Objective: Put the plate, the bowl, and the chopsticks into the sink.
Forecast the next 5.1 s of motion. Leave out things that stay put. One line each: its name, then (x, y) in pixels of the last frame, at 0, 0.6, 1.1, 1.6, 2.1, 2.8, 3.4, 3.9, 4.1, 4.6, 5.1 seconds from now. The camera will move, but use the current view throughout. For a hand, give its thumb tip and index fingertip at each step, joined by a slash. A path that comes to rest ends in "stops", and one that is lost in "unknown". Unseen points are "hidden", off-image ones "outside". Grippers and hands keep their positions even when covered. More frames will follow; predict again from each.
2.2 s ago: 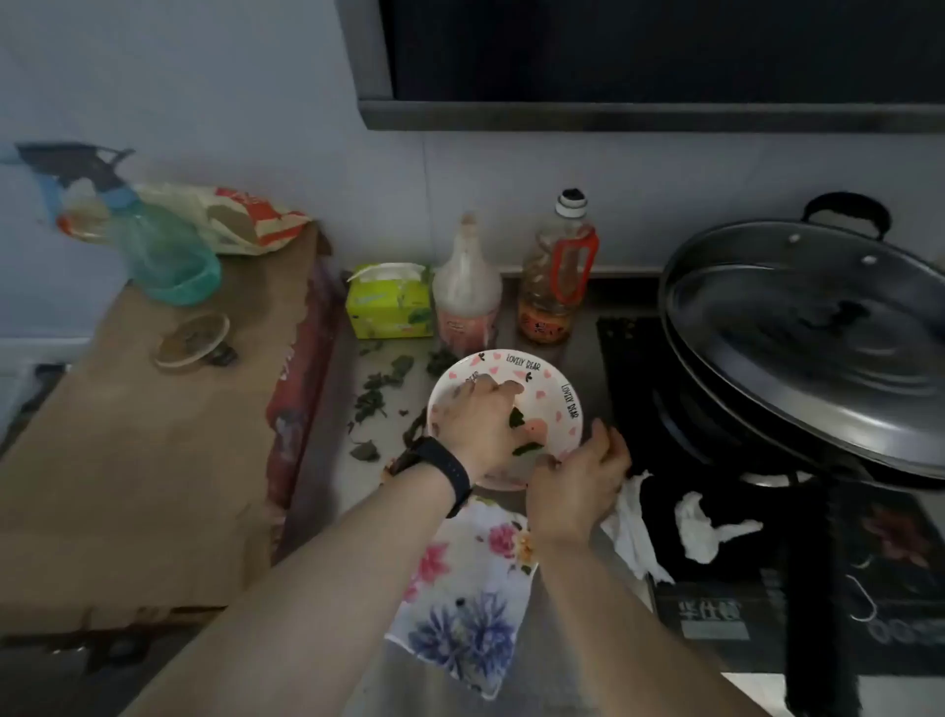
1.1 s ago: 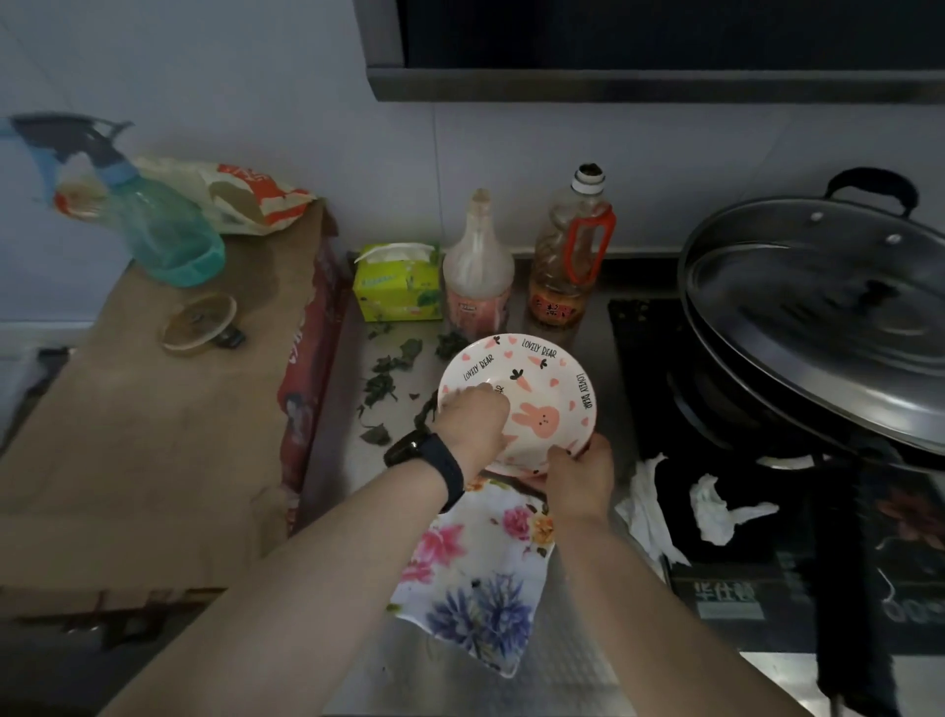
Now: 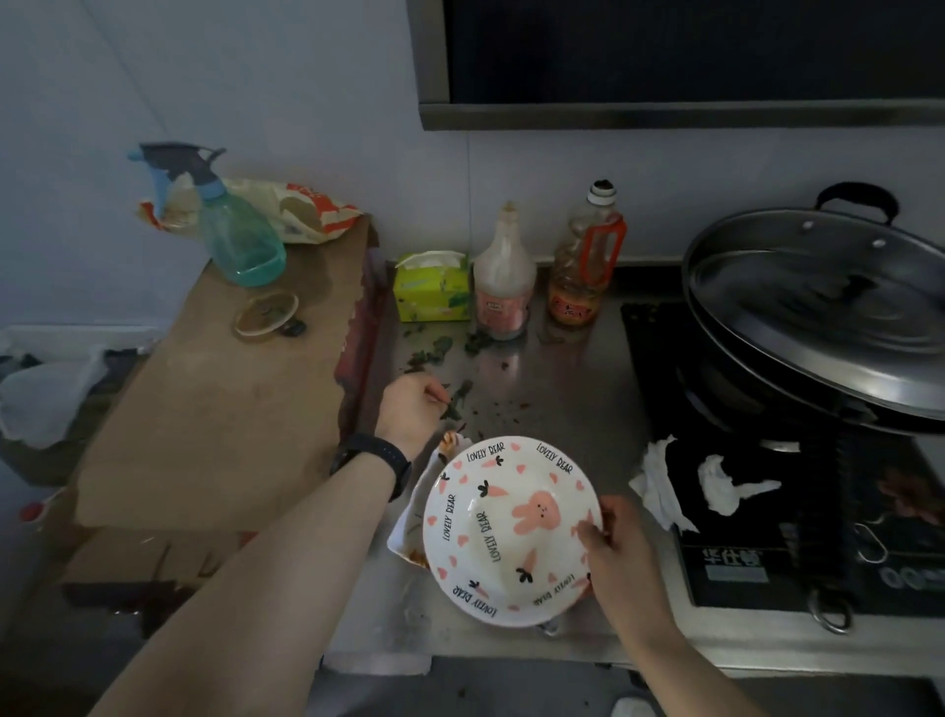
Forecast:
round plate with pink rabbit pattern: (512, 531) (531, 537) (545, 526) (657, 561) outside outside outside outside stops
square floral plate: (480, 532) (496, 541) (507, 531) (607, 562) outside outside outside outside stops
left hand: (425, 404)/(447, 405) (448, 433)/(445, 470) (490, 463)/(460, 450) (583, 483)/(558, 474) (944, 605)/(870, 587) outside outside outside outside outside outside
right hand: (581, 522)/(580, 510) (596, 519)/(586, 525) (612, 512)/(601, 500) (727, 542)/(723, 543) outside outside outside outside outside outside outside

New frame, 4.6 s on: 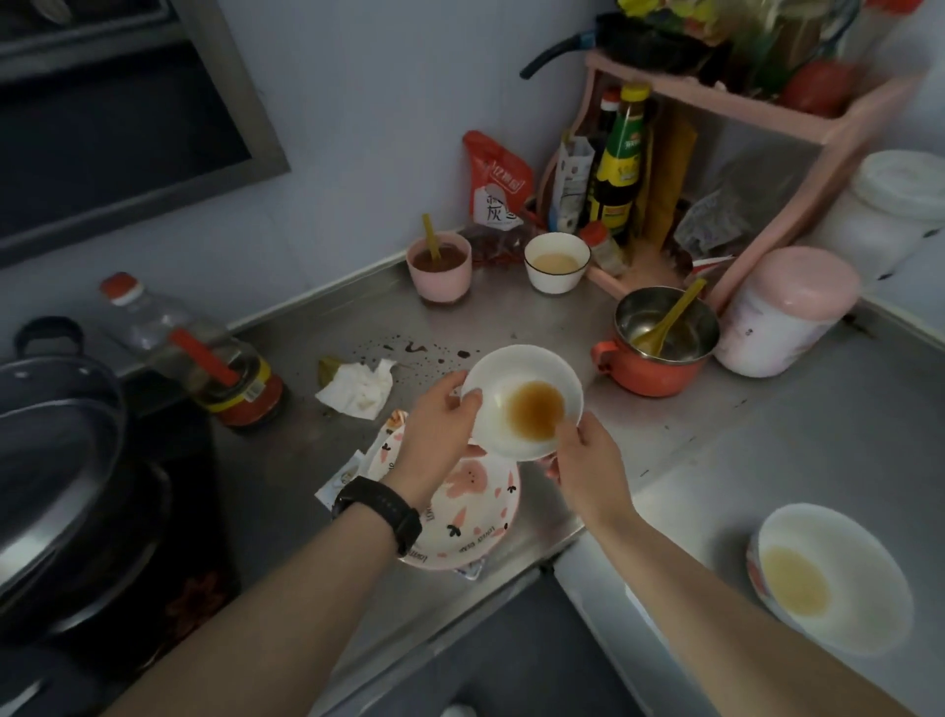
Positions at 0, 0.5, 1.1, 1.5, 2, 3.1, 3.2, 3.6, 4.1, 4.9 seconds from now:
round plate with pink rabbit pattern: (446, 492) (446, 492) (444, 490) (455, 491) (624, 468) (713, 493) (721, 495) (728, 502) stops
square floral plate: (431, 498) (431, 498) (427, 497) (438, 490) (602, 459) (690, 484) (696, 486) stops
white bowl with brown sauce: (521, 402) (432, 492) (432, 489) (446, 491) (616, 455) (694, 465) (701, 467) (719, 478) (731, 488) (731, 488)
white bowl with red motif and yellow residue: (830, 578) (830, 578) (830, 578) (830, 578) (830, 578) (830, 578) (830, 578) (857, 608) (865, 615) (913, 512)
left hand: (474, 389)/(470, 364) (385, 520)/(391, 484) (388, 477)/(371, 519) (413, 470)/(390, 468) (582, 419)/(569, 419) (667, 450)/(661, 440) (670, 453)/(666, 450) (737, 466)/(657, 464) (865, 631)/(847, 608) (903, 517)/(858, 478)
right hand: (561, 410)/(552, 413) (480, 480)/(485, 468) (472, 417)/(488, 436) (477, 448)/(487, 460) (667, 438)/(666, 470) (786, 461)/(784, 513) (799, 460)/(792, 510) (899, 545)/(887, 554) outside/(940, 609) outside

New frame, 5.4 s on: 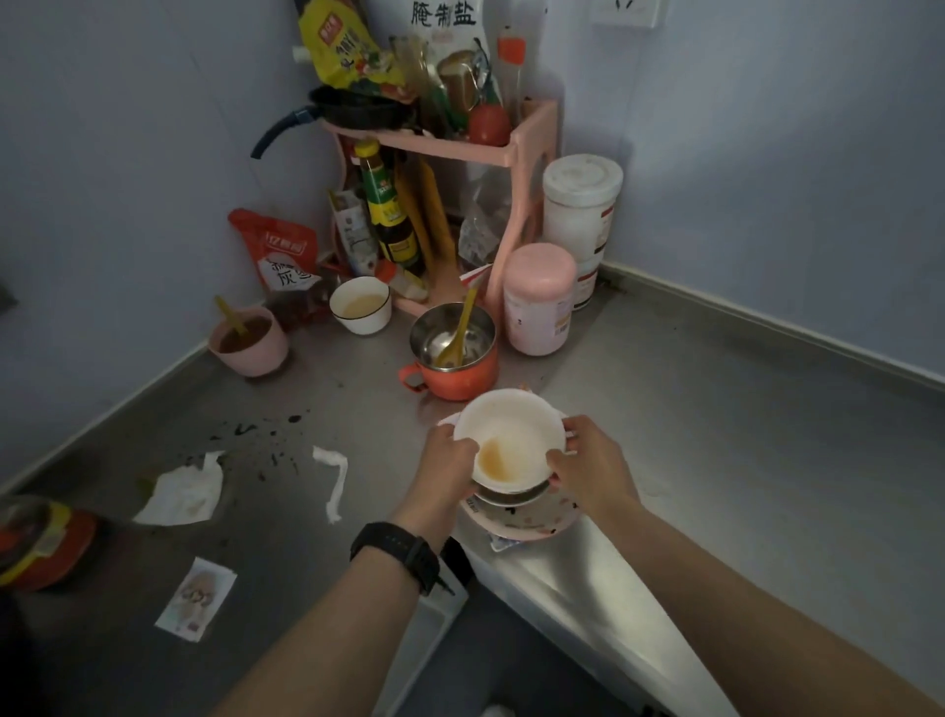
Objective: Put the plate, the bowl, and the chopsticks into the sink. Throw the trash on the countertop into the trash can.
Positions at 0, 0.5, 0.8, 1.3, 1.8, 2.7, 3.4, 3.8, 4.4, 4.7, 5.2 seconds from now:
round plate with pink rabbit pattern: (520, 480) (520, 480) (520, 474) (519, 472) (616, 496) outside outside outside outside outside outside
square floral plate: (509, 470) (509, 470) (511, 465) (511, 463) (605, 479) outside outside outside outside outside hidden
white bowl with brown sauce: (508, 470) (508, 470) (511, 461) (512, 457) (620, 475) outside hidden hidden hidden hidden hidden
white bowl with red motif and yellow residue: (509, 441) (514, 447) (515, 447) (518, 445) (621, 462) outside outside outside outside outside outside
left hand: (473, 442)/(474, 415) (483, 427)/(453, 434) (475, 415)/(430, 446) (492, 402)/(499, 430) (605, 413)/(602, 433) outside outside outside outside outside/(935, 622) outside
right hand: (553, 449)/(556, 422) (546, 441)/(560, 421) (554, 423)/(577, 416) (572, 402)/(568, 430) (685, 443)/(683, 471) outside outside outside outside outside outside

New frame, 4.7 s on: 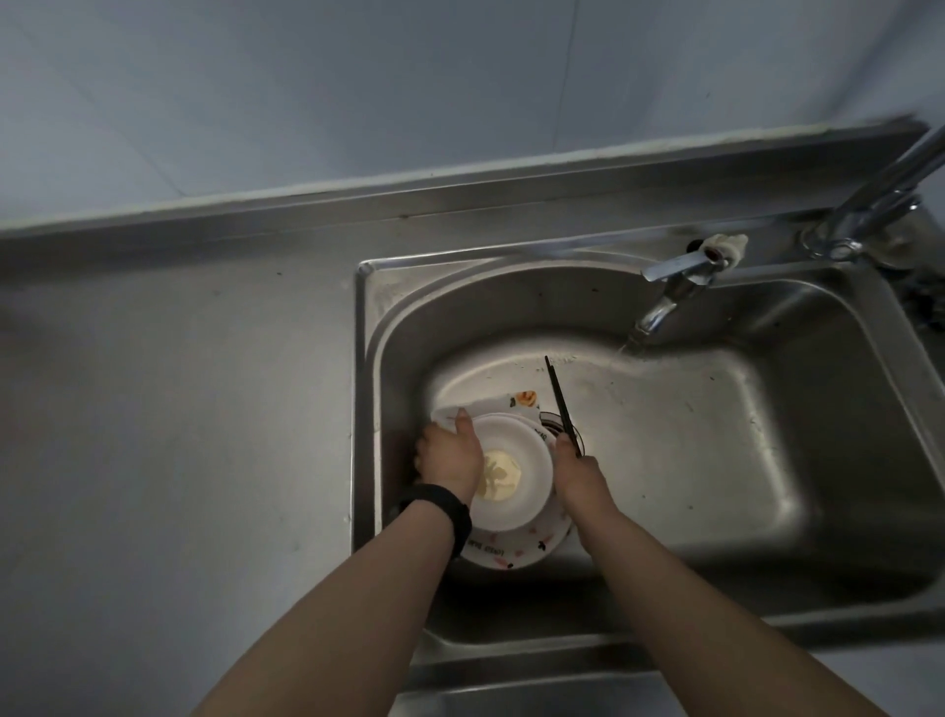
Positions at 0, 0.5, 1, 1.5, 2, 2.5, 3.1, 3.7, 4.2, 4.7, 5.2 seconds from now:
round plate with pink rabbit pattern: (505, 495) (470, 504) (470, 504) hidden hidden hidden hidden hidden hidden hidden hidden
white bowl with red motif and yellow residue: (498, 472) (473, 485) hidden hidden hidden hidden hidden hidden hidden hidden hidden
left hand: (458, 404)/(438, 426) (449, 401)/(428, 392) outside outside outside outside outside outside outside outside outside
right hand: (562, 430)/(569, 461) (497, 413)/(486, 391) outside outside outside outside outside outside outside outside outside

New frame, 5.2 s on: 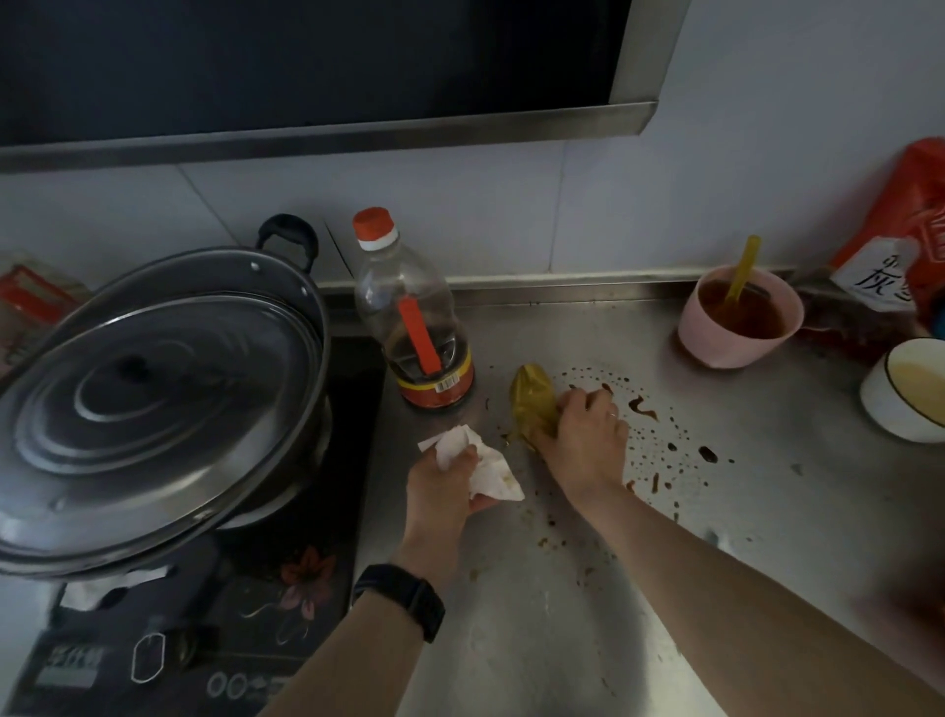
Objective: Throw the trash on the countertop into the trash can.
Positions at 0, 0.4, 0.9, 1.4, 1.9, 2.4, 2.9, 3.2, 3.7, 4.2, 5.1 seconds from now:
small white printed sachet: (449, 449) (472, 452) (549, 476) (571, 480) (573, 481) (534, 504) outside outside hidden hidden outside
stained white tissue: (481, 464) (504, 472) (569, 538) (586, 544) (583, 552) (554, 589) outside outside outside outside outside
yellow-green peel: (533, 402) (543, 403) (599, 492) (598, 511) (597, 517) (565, 546) outside outside outside outside outside
thin twisted tissue strip: (715, 541) (715, 541) (715, 541) (715, 541) (680, 549) (593, 497) (264, 688) outside outside outside hidden
left hand: (470, 448)/(463, 434) (492, 448)/(495, 435) (608, 454)/(595, 471) (607, 496)/(601, 470) (609, 511)/(604, 477) (575, 544)/(584, 499) outside outside outside outside outside
right hand: (531, 423)/(565, 403) (549, 430)/(556, 430) (589, 523)/(586, 522) (703, 574)/(761, 533) (707, 565)/(693, 555) (576, 557)/(601, 510) outside outside outside outside outside

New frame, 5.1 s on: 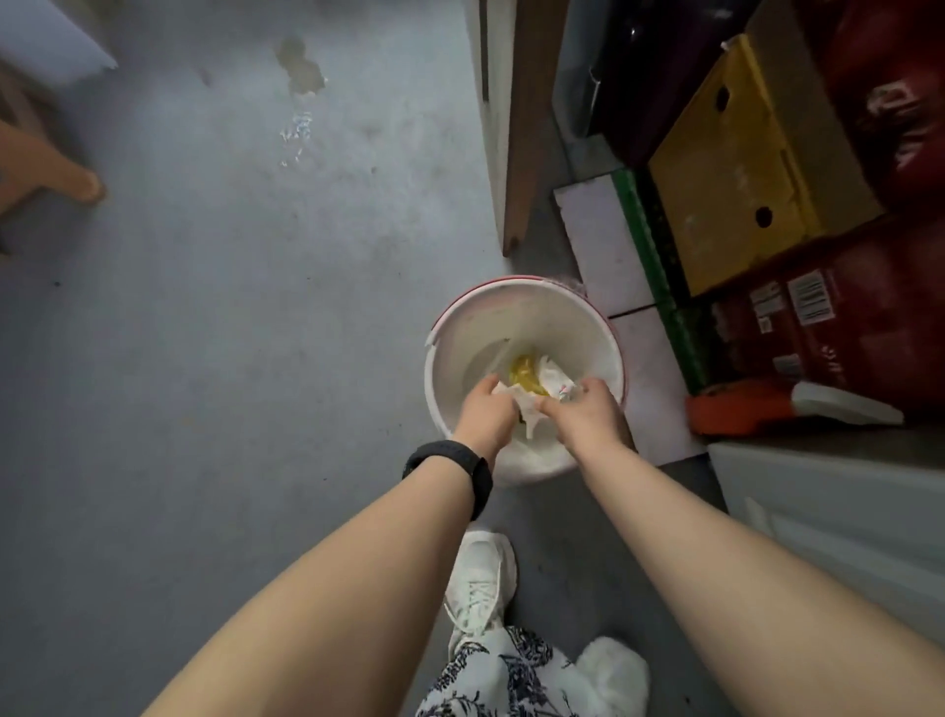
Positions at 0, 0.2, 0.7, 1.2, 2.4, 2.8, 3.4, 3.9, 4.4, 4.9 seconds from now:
right hand: (536, 399)/(567, 382) (577, 410)/(586, 378) unknown

